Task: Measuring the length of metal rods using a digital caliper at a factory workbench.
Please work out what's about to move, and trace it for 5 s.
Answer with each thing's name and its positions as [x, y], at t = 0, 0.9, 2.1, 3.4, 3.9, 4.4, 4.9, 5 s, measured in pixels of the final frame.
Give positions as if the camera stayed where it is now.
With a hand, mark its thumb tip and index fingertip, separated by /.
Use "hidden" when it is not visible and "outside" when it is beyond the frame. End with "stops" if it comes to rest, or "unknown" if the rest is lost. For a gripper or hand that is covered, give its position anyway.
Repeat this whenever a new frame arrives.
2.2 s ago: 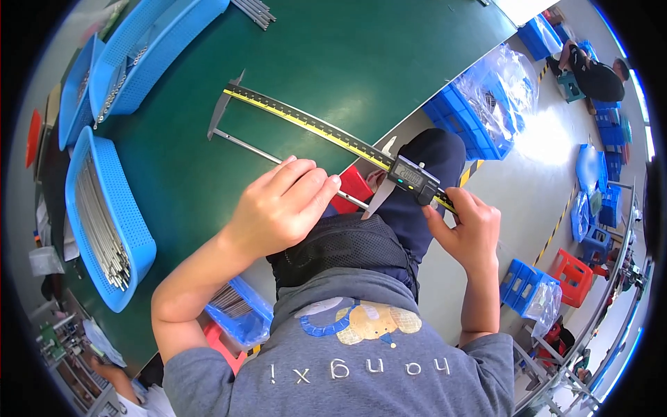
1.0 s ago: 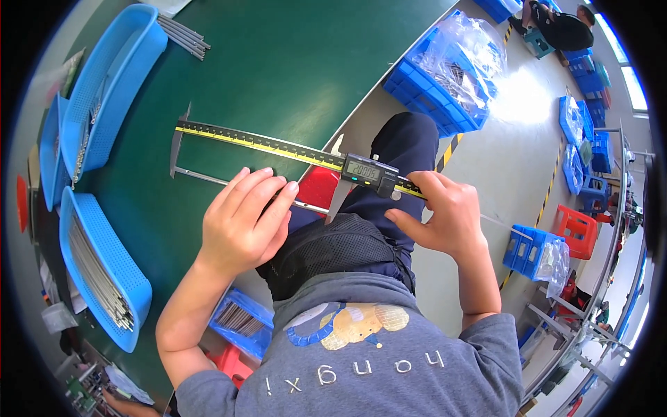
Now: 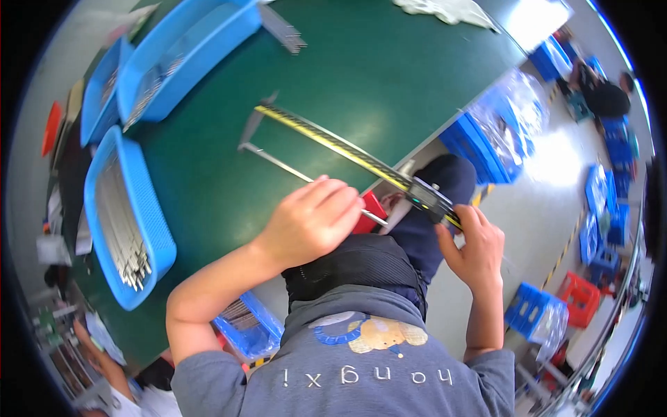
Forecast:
digital caliper: [360, 156] [378, 147] [358, 158] [358, 158] [361, 154] [361, 156] [372, 136] [369, 133]
thin metal rod: [316, 183] [324, 173] [321, 181] [316, 183] [344, 61] [290, 20] [281, 21] [281, 21]
left hand: [344, 219]/[352, 203] [358, 211]/[368, 198] [336, 216]/[357, 185] [348, 219]/[355, 206] [359, 93]/[371, 82] [296, 35]/[307, 27] [116, 98]/[113, 96] [113, 158]/[109, 160]
right hand: [434, 229]/[450, 213] [453, 227]/[462, 210] [420, 238]/[447, 214] [429, 229]/[444, 211] [430, 224]/[445, 209] [427, 224]/[444, 212] [445, 211]/[459, 196] [447, 211]/[459, 197]

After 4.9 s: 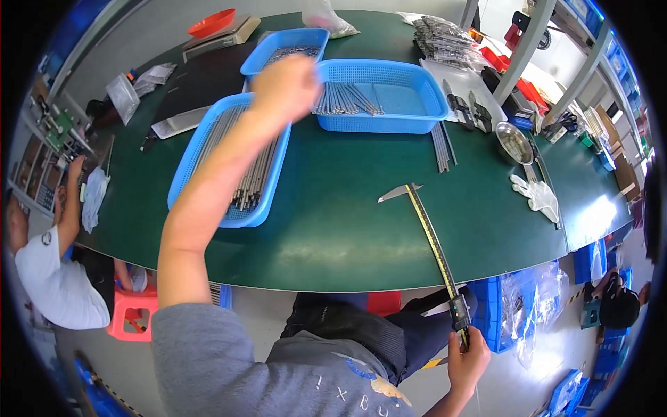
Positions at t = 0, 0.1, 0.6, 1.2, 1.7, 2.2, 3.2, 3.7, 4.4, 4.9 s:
digital caliper: [438, 255] [437, 252] [426, 262] [430, 261] [430, 260] [431, 262] [429, 263] [425, 263] [423, 265] [421, 267]
thin metal rod: hidden hidden [240, 101] [406, 270] [402, 258] [400, 256] stops
left hand: [313, 78]/[310, 74] [256, 108]/[250, 105] [239, 78]/[245, 71] [412, 308]/[434, 307] [410, 300]/[426, 295] [404, 296]/[417, 288] [400, 292]/[413, 288] [396, 287]/[409, 282] [394, 282]/[414, 281] [389, 289]/[414, 280]
right hand: [452, 335]/[467, 330] [453, 336]/[467, 331] [438, 338]/[456, 334] [443, 342]/[460, 336] [443, 342]/[461, 335] [444, 344]/[462, 338] [443, 349]/[459, 340] [441, 345]/[456, 338] [434, 340]/[451, 341] [423, 342]/[450, 336]

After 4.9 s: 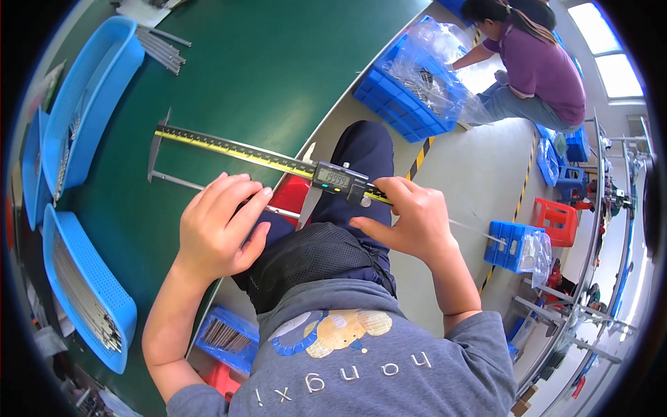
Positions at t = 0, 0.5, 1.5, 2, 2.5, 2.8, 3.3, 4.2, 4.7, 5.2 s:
digital caliper: [271, 161] [263, 165] [265, 155] [268, 146] [255, 169] [264, 171] [266, 164] [277, 141] [271, 139] [273, 147]
thin metal rod: hidden hidden hidden hidden hidden hidden [35, 277] [233, 186] [232, 188] [226, 190]
left hand: [259, 222]/[265, 193] [248, 223]/[253, 211] [50, 199]/[47, 189] [83, 250]/[88, 264] [93, 211]/[96, 220] [88, 202]/[90, 206] [26, 272]/[23, 266] [247, 201]/[243, 193] [240, 201]/[243, 188] [229, 199]/[232, 188]
right hand: [356, 220]/[377, 188] [345, 215]/[360, 196] [363, 210]/[375, 189] [375, 200]/[384, 180] [342, 213]/[355, 192] [340, 219]/[358, 201] [359, 211]/[367, 185] [379, 197]/[392, 178] [380, 198]/[392, 179] [377, 201]/[385, 180]

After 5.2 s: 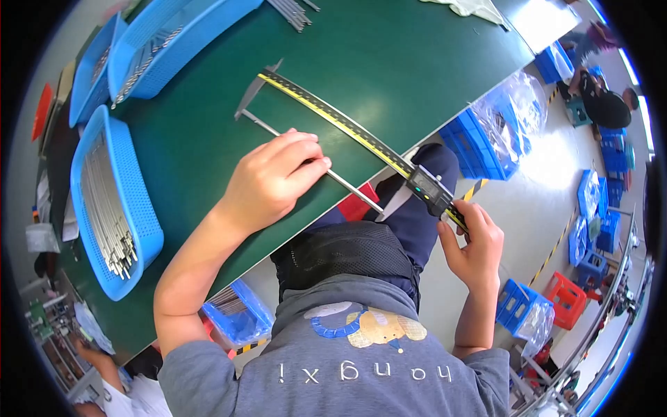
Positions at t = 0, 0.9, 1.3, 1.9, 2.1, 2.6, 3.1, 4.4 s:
thin metal rod: [314, 162] [307, 163] [307, 165] [312, 167] [319, 166] [324, 162] [318, 164] [117, 59]
left hand: [314, 171]/[321, 162] [299, 171]/[321, 154] [302, 180]/[324, 158] [304, 173]/[321, 163] [316, 176]/[328, 166] [324, 175]/[332, 166] [309, 170]/[325, 163] [111, 53]/[97, 46]
right hand: [440, 223]/[454, 206] [424, 225]/[445, 213] [418, 232]/[443, 211] [426, 221]/[446, 208] [431, 227]/[449, 212] [446, 227]/[461, 213] [436, 225]/[456, 217] [441, 221]/[455, 208]

